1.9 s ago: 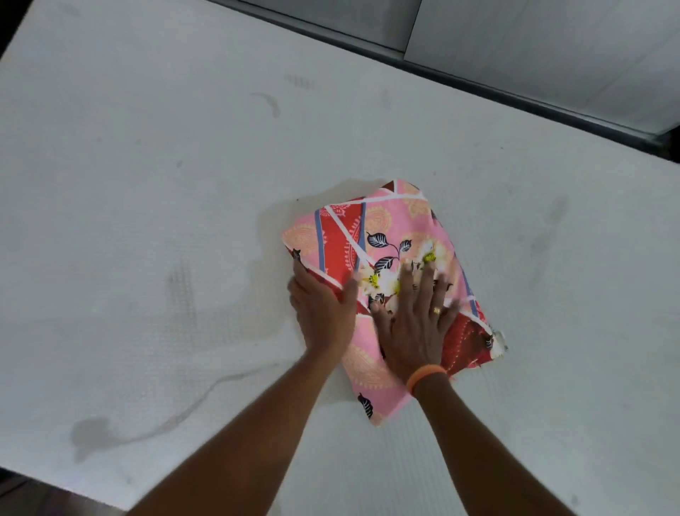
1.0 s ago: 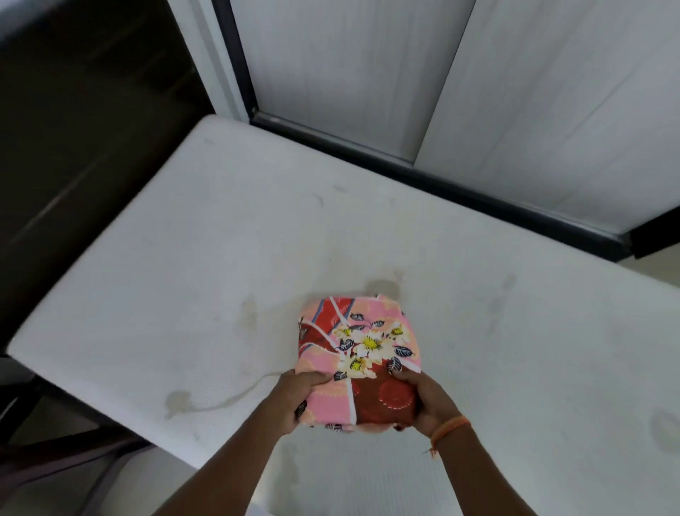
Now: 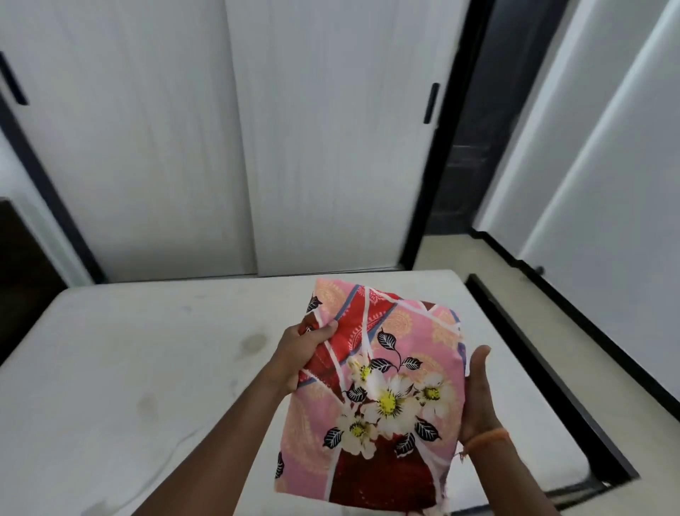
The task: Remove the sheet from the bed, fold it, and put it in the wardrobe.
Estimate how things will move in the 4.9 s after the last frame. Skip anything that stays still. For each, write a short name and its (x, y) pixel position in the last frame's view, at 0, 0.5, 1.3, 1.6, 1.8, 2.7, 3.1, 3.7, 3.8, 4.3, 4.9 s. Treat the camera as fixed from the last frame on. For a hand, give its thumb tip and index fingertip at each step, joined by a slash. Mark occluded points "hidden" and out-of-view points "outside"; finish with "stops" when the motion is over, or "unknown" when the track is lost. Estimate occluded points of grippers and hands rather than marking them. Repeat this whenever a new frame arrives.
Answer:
pink floral sheet: (374, 396) (655, 439) outside outside outside (621, 187) (555, 166) (496, 149) (481, 149) (412, 137) (304, 127)
left hand: (342, 327)/(338, 329) (641, 346)/(620, 342) outside outside outside (605, 149)/(593, 160) (548, 134)/(538, 144) (494, 121)/(488, 128) (479, 123)/(474, 130) (409, 106)/(405, 114) (293, 110)/(287, 112)
right hand: (469, 340)/(416, 341) outside outside outside outside (626, 157)/(615, 159) (552, 140)/(544, 142) (482, 124)/(477, 125) (467, 125)/(462, 126) (396, 109)/(390, 112) (286, 95)/(279, 101)

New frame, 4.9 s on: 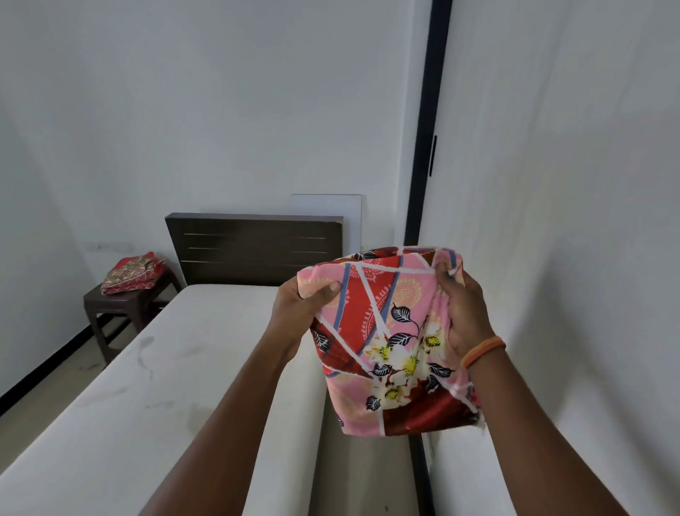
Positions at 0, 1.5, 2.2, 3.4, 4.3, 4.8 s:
pink floral sheet: (391, 340) (382, 181) (391, 175) (477, 174) stops
light wood sliding wardrobe door: (499, 202) (464, 145) (440, 139) (495, 215) (529, 179) (530, 177)
left hand: (333, 278)/(330, 274) (384, 153)/(384, 157) (406, 152)/(409, 152) (466, 195)/(474, 187) (467, 194)/(481, 191) (478, 188)/(482, 165)
right hand: (436, 260)/(423, 263) (426, 170)/(431, 168) (410, 169)/(425, 160) (479, 188)/(500, 188) (473, 193)/(475, 192) (480, 193)/(489, 177)

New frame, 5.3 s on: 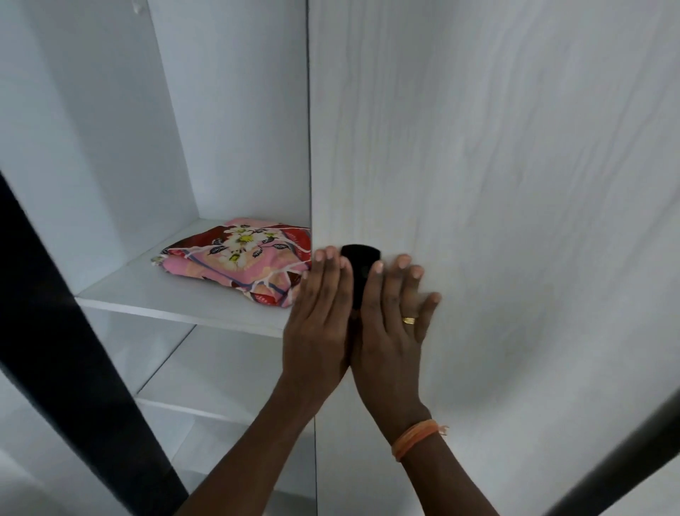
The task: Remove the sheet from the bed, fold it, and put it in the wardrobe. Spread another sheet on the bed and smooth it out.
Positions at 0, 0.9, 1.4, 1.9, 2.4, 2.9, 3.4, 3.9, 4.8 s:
light wood sliding wardrobe door: (478, 245) (336, 223) (260, 213) (237, 217) (191, 328) stops
left hand: (347, 299)/(338, 260) (245, 294)/(175, 272) (161, 277)/(97, 265) (150, 278)/(92, 266) outside unknown
right hand: (362, 309)/(385, 266) (265, 291)/(247, 248) (178, 283)/(149, 241) (156, 282)/(131, 238) outside unknown

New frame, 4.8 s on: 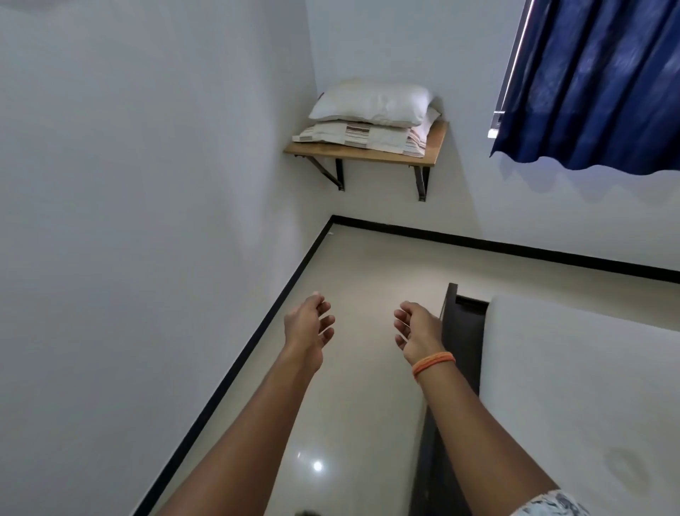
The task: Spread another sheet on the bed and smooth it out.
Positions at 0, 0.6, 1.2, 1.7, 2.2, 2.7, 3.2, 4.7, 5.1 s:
left hand: (321, 296)/(326, 300) (357, 173)/(361, 178) (472, 105)/(475, 109) (579, 101)/(577, 105) outside outside outside outside outside
right hand: (401, 307)/(399, 308) (397, 201)/(394, 200) (500, 144)/(500, 144) (611, 121)/(610, 119) outside outside outside outside outside

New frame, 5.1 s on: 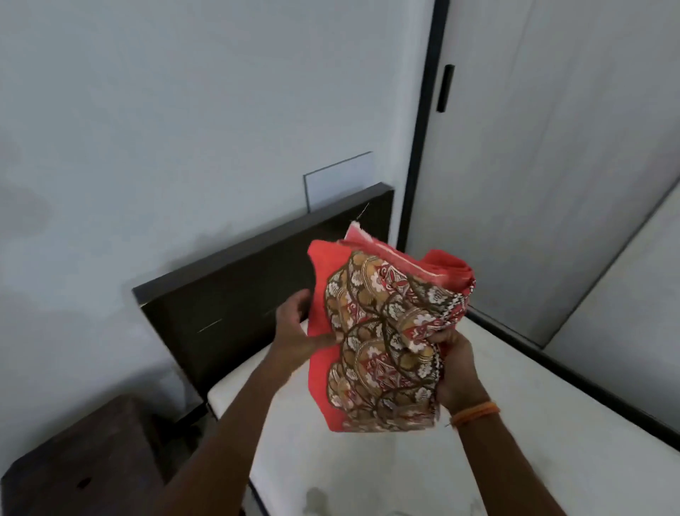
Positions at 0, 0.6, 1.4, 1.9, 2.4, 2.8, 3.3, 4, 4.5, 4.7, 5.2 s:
red patterned sheet: (382, 335) (435, 368) (411, 354) (418, 368) (414, 362) (435, 379) (429, 411) (402, 470) (409, 464) (411, 466) (395, 467)
left hand: (350, 341)/(323, 300) (395, 340)/(390, 348) (414, 313)/(420, 310) (413, 293)/(438, 306) (435, 327)/(429, 308) (412, 311)/(410, 303) (378, 314)/(376, 310) (424, 507)/(400, 497) (412, 475)/(422, 494) (414, 456)/(413, 483) (330, 407)/(319, 409)
right hand: (427, 338)/(400, 318) (510, 308)/(485, 311) (456, 323)/(451, 318) (424, 323)/(441, 304) (446, 327)/(445, 306) (512, 321)/(512, 315) (534, 363)/(533, 361) outside (412, 500)/(407, 495) (391, 502)/(386, 496) (412, 503)/(408, 512)

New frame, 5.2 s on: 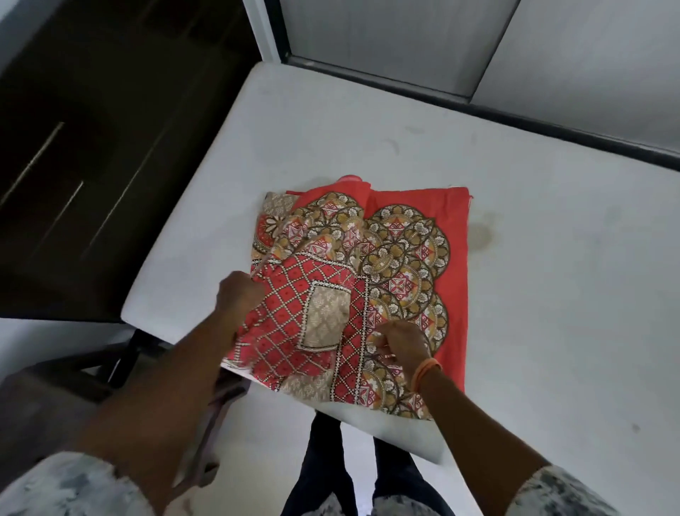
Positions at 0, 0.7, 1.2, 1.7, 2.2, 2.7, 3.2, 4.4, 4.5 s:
red patterned sheet: (351, 298) (304, 277) (330, 281) (449, 324) (454, 319) (432, 309) (433, 308) (467, 336) (472, 343)
left hand: (254, 280)/(243, 287) (311, 346)/(303, 310) (395, 327)/(363, 291) (551, 398)/(542, 354) (480, 307)/(476, 297) (448, 267)/(469, 234) (453, 271)/(476, 238) (509, 365)/(514, 337) (511, 368)/(510, 341)
right hand: (377, 325)/(375, 334) (394, 312)/(439, 309) (447, 297)/(452, 305) (660, 396)/(676, 400) (532, 322)/(531, 324) (513, 262)/(516, 249) (519, 278)/(520, 252) (601, 386)/(598, 369) (623, 402)/(611, 388)

